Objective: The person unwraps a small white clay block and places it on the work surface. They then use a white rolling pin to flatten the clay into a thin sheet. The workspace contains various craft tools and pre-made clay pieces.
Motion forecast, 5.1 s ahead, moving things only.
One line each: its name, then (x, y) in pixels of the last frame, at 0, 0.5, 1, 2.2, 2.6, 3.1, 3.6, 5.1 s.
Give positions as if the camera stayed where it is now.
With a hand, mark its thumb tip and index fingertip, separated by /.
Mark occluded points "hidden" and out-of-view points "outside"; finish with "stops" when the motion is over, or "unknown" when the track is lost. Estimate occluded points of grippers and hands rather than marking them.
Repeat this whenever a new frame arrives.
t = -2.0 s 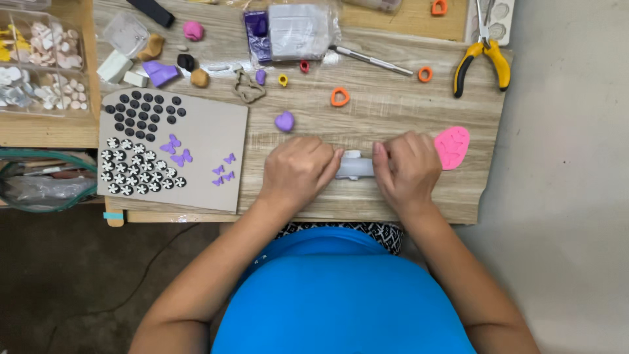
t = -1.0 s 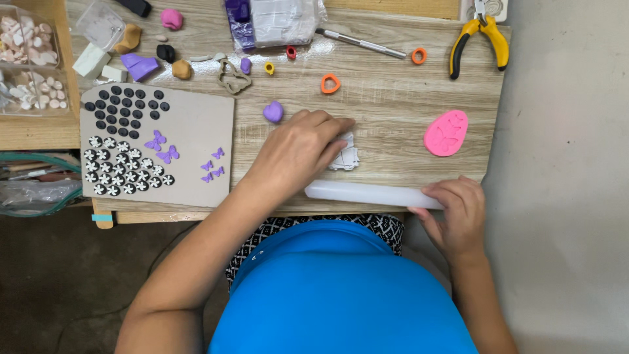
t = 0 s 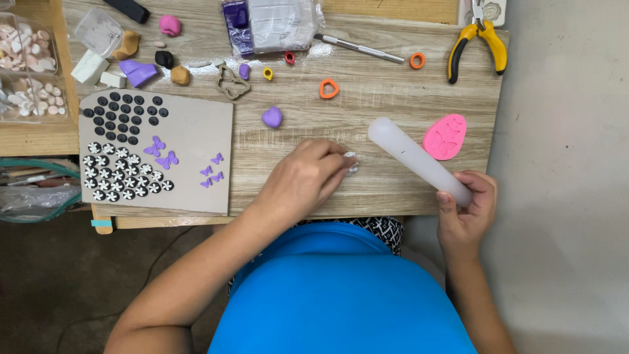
white rolling pin: (421, 162) (409, 163) (334, 185) (342, 173) (341, 179) (343, 169) (338, 176) (335, 166)
white clay piece: (350, 163) (336, 171) (316, 158) stops
left hand: (348, 168)/(349, 166) (340, 176)/(336, 156) (304, 158)/(289, 169) (316, 135)/(303, 154) (315, 143)/(303, 162) (316, 134)/(304, 149) (311, 147)/(301, 163) (310, 140)/(300, 154)
right hand: (443, 189)/(461, 178) (433, 189)/(450, 177) (358, 195)/(371, 176) (381, 143)/(395, 163) (375, 158)/(389, 178) (379, 134)/(394, 153) (375, 156)/(386, 176) (370, 149)/(380, 167)

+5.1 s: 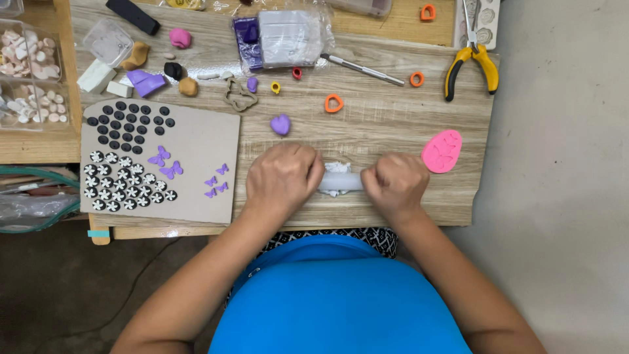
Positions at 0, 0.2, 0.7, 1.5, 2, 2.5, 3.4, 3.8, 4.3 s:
white rolling pin: (340, 181) (342, 171) (341, 180) (343, 177) (349, 182) (396, 185) (392, 165) stops
white clay piece: (337, 173) (337, 173) (337, 173) (337, 173) (337, 173) (337, 173) (346, 183) (351, 185) (351, 179)
left hand: (318, 156)/(307, 170) (318, 142)/(307, 154) (319, 156)/(307, 169) (341, 188)/(339, 167) (343, 195)/(339, 161) (330, 155)/(332, 145) (344, 192)/(346, 160) (350, 187)/(349, 172) (351, 178)/(346, 175)
right hand: (373, 165)/(383, 182) (378, 141)/(387, 160) (373, 165)/(382, 186) (362, 188)/(365, 164) (363, 190)/(374, 171) (422, 205)/(439, 192) (418, 196)/(427, 187) stops

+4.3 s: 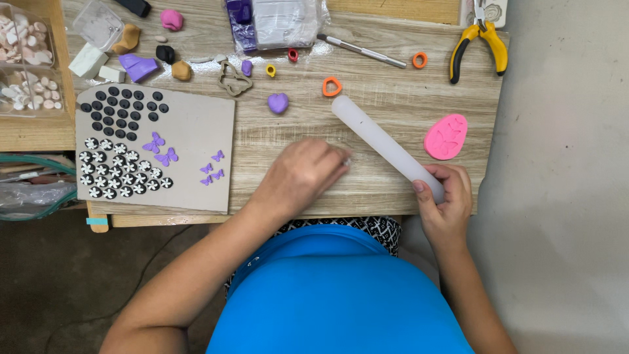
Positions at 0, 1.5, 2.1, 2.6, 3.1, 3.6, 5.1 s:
white rolling pin: (389, 149) (390, 153) (387, 156) (390, 155) (386, 154) (366, 144) (375, 119)
left hand: (349, 163)/(344, 160) (339, 157)/(332, 160) (320, 162)/(327, 159) (320, 161)/(320, 155) (323, 161)/(318, 160) (326, 161)/(324, 163) (342, 180)/(351, 165)
right hand: (416, 180)/(427, 169) (419, 183)/(430, 174) (417, 185)/(428, 177) (419, 184)/(431, 177) (415, 182)/(427, 172) (403, 182)/(406, 170) (405, 170)/(400, 163)

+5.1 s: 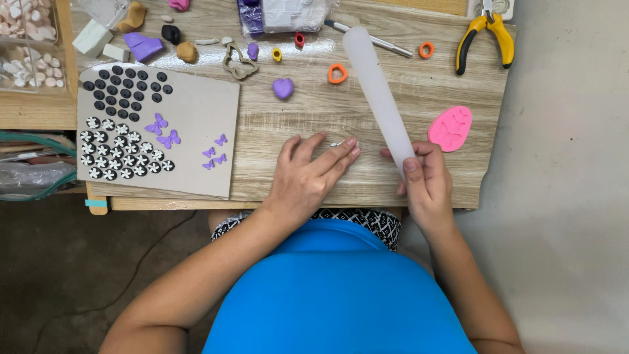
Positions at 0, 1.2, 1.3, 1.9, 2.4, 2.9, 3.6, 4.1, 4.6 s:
white rolling pin: (382, 106) (357, 147) (347, 166) (348, 164) (351, 150) (350, 154) (351, 151) (354, 144) (356, 149)
left hand: (347, 166)/(356, 152) (321, 170)/(323, 164) (320, 158)/(317, 153) (332, 130)/(327, 82) (337, 112)/(318, 129) (333, 121)/(318, 140) (334, 117)/(320, 135) (337, 106)/(321, 124) (337, 132)/(320, 141)
right hand: (411, 158)/(405, 152) (395, 180)/(406, 163) (379, 185)/(390, 166) (386, 150)/(390, 112) (387, 125)/(396, 85) (379, 123)/(393, 96) (376, 138)/(389, 155) (387, 119)/(399, 136) (382, 145)/(397, 169)

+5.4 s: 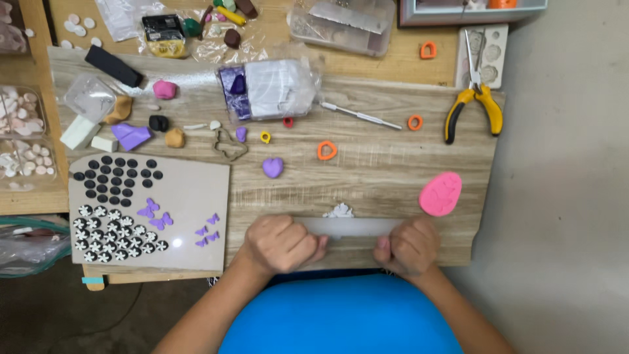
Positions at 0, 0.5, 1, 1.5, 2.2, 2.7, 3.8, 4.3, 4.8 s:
white rolling pin: (344, 227) (345, 225) (340, 238) (338, 236) (341, 248) (339, 240) (347, 223) (344, 231) (345, 230)
left hand: (322, 232)/(304, 247) (322, 241)/(302, 251) (320, 250)/(302, 260) (307, 241)/(291, 253) (310, 206)/(297, 222) (314, 210)/(303, 221) (336, 182)/(316, 196) (333, 197)/(317, 208) (329, 200)/(313, 214)
right hand: (381, 236)/(394, 251) (383, 232)/(394, 247) (380, 226)/(395, 241) (382, 232)/(398, 249) (375, 214)/(385, 228) (372, 213)/(386, 232) (382, 182)/(392, 197) (373, 198)/(383, 213) (369, 189)/(378, 204)

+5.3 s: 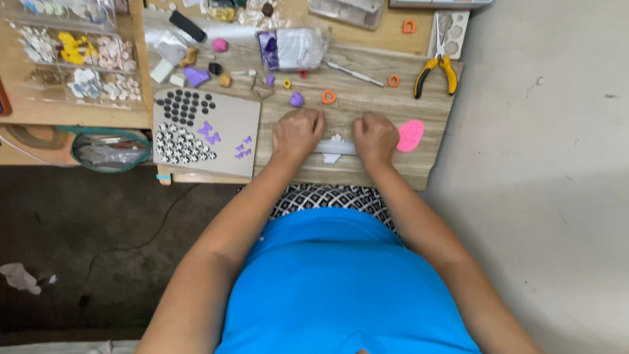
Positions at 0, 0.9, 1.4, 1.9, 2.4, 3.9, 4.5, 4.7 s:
white rolling pin: (335, 148) (338, 146) (340, 135) (339, 133) (339, 133) (331, 155) (335, 154) (340, 146)
left hand: (322, 114)/(313, 125) (332, 122)/(322, 131) (334, 104)/(324, 116) (337, 101)/(327, 107) (336, 107)/(327, 114) (326, 131)/(315, 135) (329, 132)/(320, 136) (334, 119)/(326, 123)
right hand: (360, 120)/(367, 130) (356, 124)/(360, 135) (360, 110)/(364, 122) (358, 104)/(364, 111) (357, 108)/(361, 118) (355, 137)/(360, 154) (357, 138)/(361, 149) (367, 123)/(370, 135)

